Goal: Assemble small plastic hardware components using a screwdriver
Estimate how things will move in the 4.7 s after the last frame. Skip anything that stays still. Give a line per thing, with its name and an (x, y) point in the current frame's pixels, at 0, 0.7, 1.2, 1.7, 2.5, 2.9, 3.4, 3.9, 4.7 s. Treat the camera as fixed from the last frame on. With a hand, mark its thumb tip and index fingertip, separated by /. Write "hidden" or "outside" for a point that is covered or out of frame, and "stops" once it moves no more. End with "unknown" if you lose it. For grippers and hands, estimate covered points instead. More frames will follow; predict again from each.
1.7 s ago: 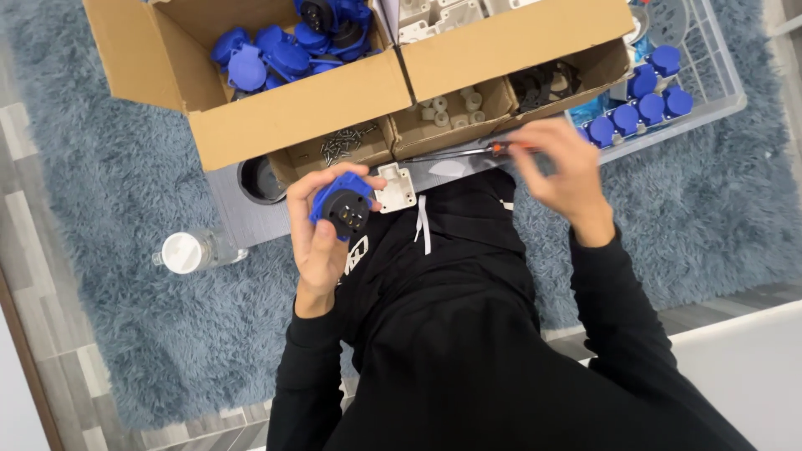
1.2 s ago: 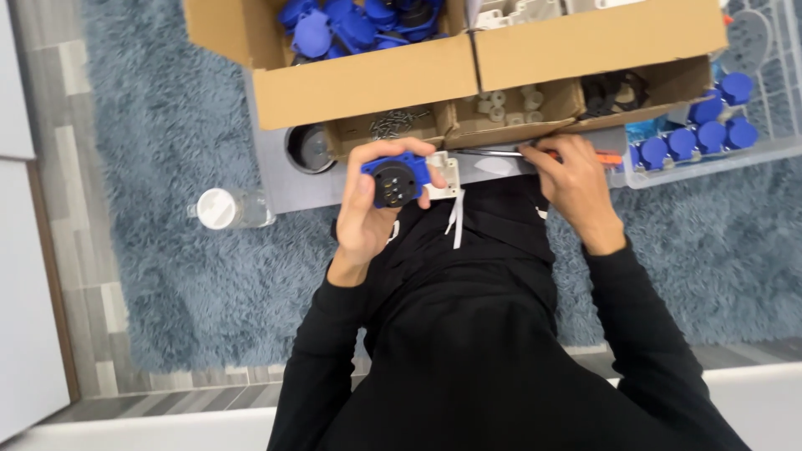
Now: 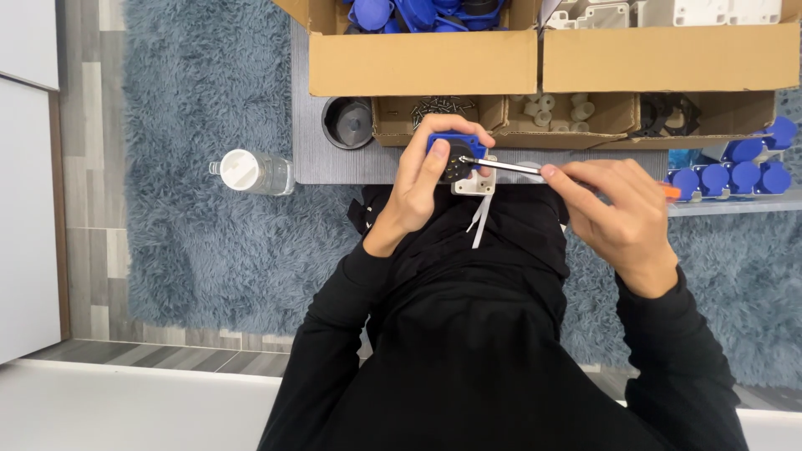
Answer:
blue socket with hinged lid and black back: (454, 158) (455, 154) (454, 166) (452, 156) (451, 159) (447, 176) (450, 173) (445, 179) (457, 151)
orange-handled screwdriver: (570, 177) (559, 187) (538, 201) (558, 186) (551, 191) (525, 216) (531, 211) (540, 211) (560, 183)
left hand: (445, 143)/(472, 135) (460, 138)/(480, 138) (463, 152)/(484, 151) (457, 132)/(474, 142) (459, 138)/(472, 147) (461, 162)/(474, 166) (464, 157)/(475, 161) (458, 168)/(469, 173) (447, 127)/(476, 123)
right hand: (564, 168)/(544, 170) (537, 175)/(528, 171) (526, 202)/(510, 193) (532, 174)/(520, 175) (521, 184)/(510, 181) (506, 216)/(491, 209) (509, 210)/(497, 202) (514, 210)/(501, 198) (534, 178)/(521, 170)

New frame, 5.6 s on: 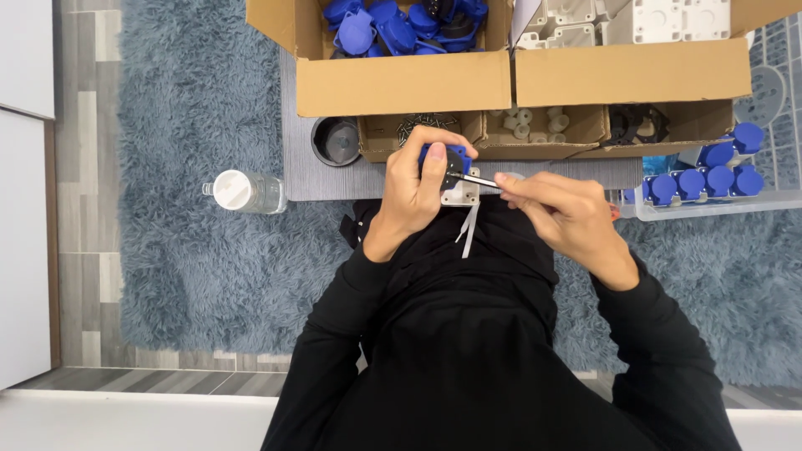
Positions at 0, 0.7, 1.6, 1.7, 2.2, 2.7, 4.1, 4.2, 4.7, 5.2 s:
blue socket with hinged lid and black back: (444, 165) (442, 161) (427, 156) (422, 154) (433, 160) (443, 165) (440, 168) (438, 169) (435, 168) (430, 162)
orange-handled screwdriver: (534, 193) (540, 192) (538, 188) (543, 189) (547, 188) (550, 185) (558, 182) (540, 189) stops
left hand: (437, 144)/(459, 145) (437, 141)/(457, 139) (417, 137)/(441, 130) (408, 132)/(430, 126) (422, 138)/(445, 134) (436, 144)/(458, 140) (432, 144)/(458, 150) (431, 147)/(456, 152) (436, 150)/(459, 153) (422, 139)/(448, 141)
right hand: (506, 187)/(491, 183) (513, 183)/(504, 182) (506, 183)/(504, 176) (510, 185)/(506, 177) (515, 181)/(516, 176) (514, 177)/(517, 175) (515, 173)/(516, 164) (501, 183)/(502, 180) (509, 181)/(512, 177) (507, 182)/(513, 179)

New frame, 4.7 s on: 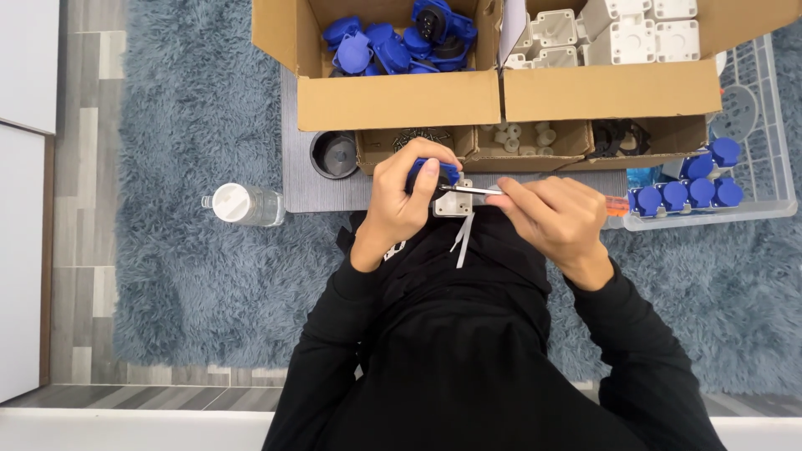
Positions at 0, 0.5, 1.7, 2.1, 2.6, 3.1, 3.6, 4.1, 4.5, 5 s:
blue socket with hinged lid and black back: (431, 178) (426, 172) (431, 176) (423, 171) (432, 174) (441, 171) (441, 172) (439, 169) (459, 180) (474, 185)
orange-handled screwdriver: (534, 197) (534, 199) (525, 204) (535, 195) (536, 192) (557, 190) (524, 199) (519, 194) (516, 216) (510, 227)
left hand: (432, 160)/(453, 164) (418, 150)/(443, 153) (418, 156)/(443, 156) (405, 150)/(432, 148) (419, 154)/(445, 154) (433, 145)/(454, 154) (429, 147)/(451, 153) (442, 178)/(449, 142) (472, 196)/(465, 155) (459, 174)/(476, 151)
right hand: (500, 191)/(503, 186) (499, 191)/(504, 188) (485, 198)/(488, 200) (498, 190)/(505, 189) (500, 185)/(505, 185) (507, 179)/(514, 174) (488, 192)/(490, 192) (494, 188)/(496, 179) (480, 226)/(500, 161) (461, 202)/(483, 160)

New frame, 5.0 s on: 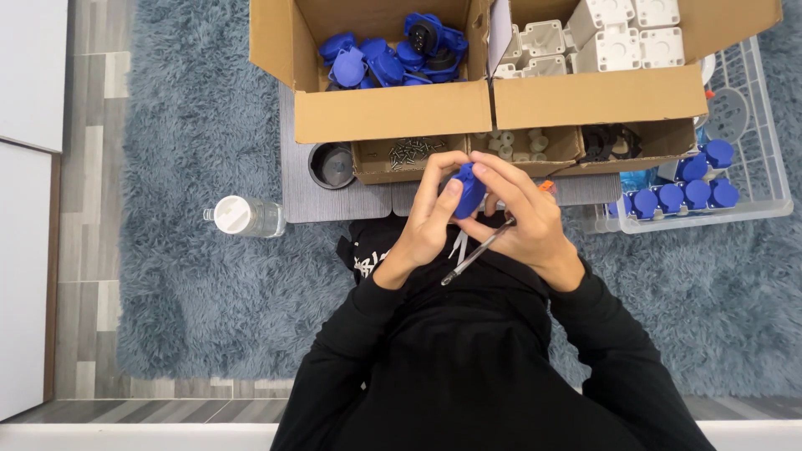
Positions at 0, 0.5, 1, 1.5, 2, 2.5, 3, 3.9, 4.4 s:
blue socket with hinged lid and black back: (466, 190) (470, 194) (472, 196) (474, 189) (467, 187) (478, 183) (483, 186) (486, 195) (479, 192)
orange-handled screwdriver: (501, 231) (547, 214) (549, 198) (519, 219) (537, 216) (538, 215) (543, 214) (531, 224) (520, 230)
left hand: (450, 180)/(467, 158) (453, 174)/(480, 175) (458, 166)/(487, 183) (460, 181)/(477, 162) (490, 210)/(481, 158) (490, 209)/(477, 148) (489, 213)/(481, 167) (494, 223)/(492, 165) (474, 208)/(477, 159)
right hand: (453, 207)/(473, 166) (498, 206)/(494, 172) (541, 162)/(512, 189) (465, 218)/(491, 159) (508, 196)/(502, 152) (502, 192)/(506, 167) (509, 187)/(506, 160) (478, 214)/(501, 165) (473, 216)/(484, 183)

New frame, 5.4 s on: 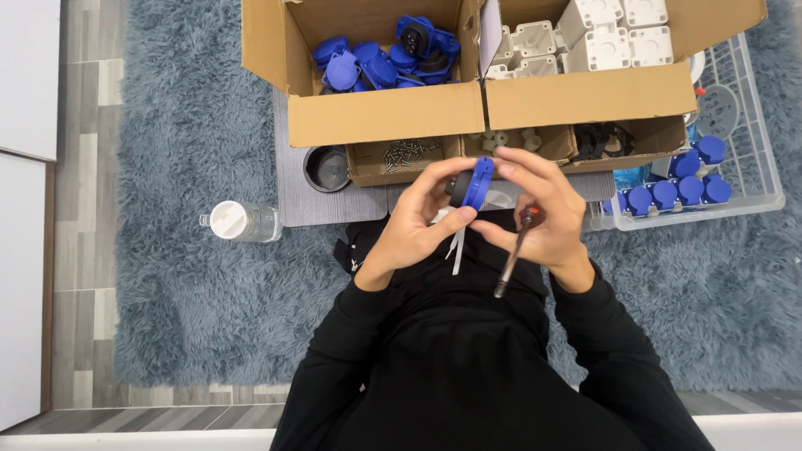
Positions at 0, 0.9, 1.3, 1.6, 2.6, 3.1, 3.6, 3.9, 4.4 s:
blue socket with hinged lid and black back: (472, 185) (466, 190) (473, 198) (475, 207) (468, 204) (470, 208) (474, 208) (471, 201) (479, 197)
orange-handled screwdriver: (524, 231) (518, 221) (526, 224) (543, 226) (506, 232) (546, 210) (531, 230) (528, 231) (556, 223)
left hand: (472, 209)/(473, 158) (474, 211)/(468, 166) (483, 224)/(474, 164) (489, 243)/(477, 174) (445, 194)/(476, 170) (451, 183)/(488, 178) (454, 187)/(488, 173) (466, 211)/(473, 157) (495, 235)/(475, 160)
right hand: (474, 219)/(502, 167) (479, 207)/(489, 160) (482, 213)/(484, 166) (497, 222)/(491, 178) (454, 222)/(468, 181) (519, 202)/(500, 176) (471, 238)/(486, 171) (472, 235)/(489, 173) (505, 193)/(505, 171)

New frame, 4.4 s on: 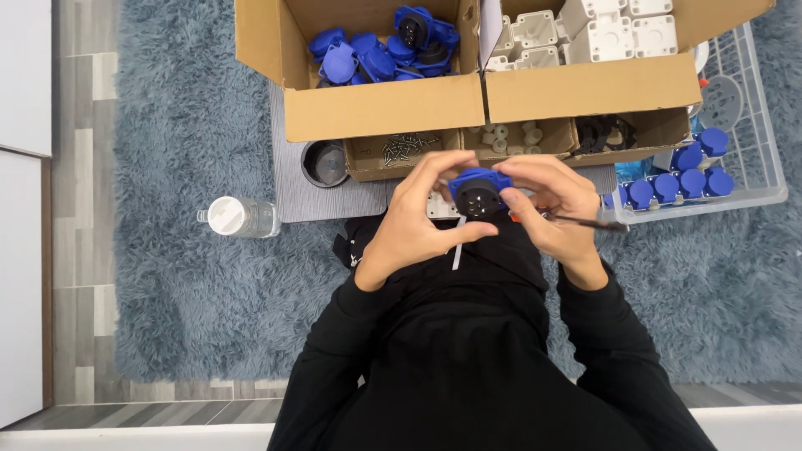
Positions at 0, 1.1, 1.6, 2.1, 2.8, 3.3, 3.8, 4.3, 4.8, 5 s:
blue socket with hinged lid and black back: (479, 193) (465, 183) (369, 71) (362, 41) (378, 60) stops
orange-handled screwdriver: (558, 219) (548, 222) (475, 268) (471, 254) (458, 251) (470, 256) stops
white square plastic housing: (440, 204) (440, 204) (440, 204) (440, 204) (440, 204) (445, 196) (470, 220) (464, 218) (469, 211) (465, 212)
left hand: (495, 232)/(475, 155) (468, 196)/(467, 179) (349, 50)/(361, 32) (385, 59)/(353, 35) (427, 170)/(407, 164) (464, 215)/(433, 174) (478, 246)/(467, 201) (467, 243)/(456, 187) (462, 233)/(458, 184) (452, 226)/(456, 179)
right hand: (506, 189)/(505, 166) (498, 201)/(504, 161) (448, 276)/(450, 265) (448, 258)/(451, 252) (449, 257)/(446, 246) (477, 231)/(472, 223) (490, 227)/(479, 199) (476, 261)/(482, 188) (477, 235)/(483, 192) (473, 238)/(479, 201)

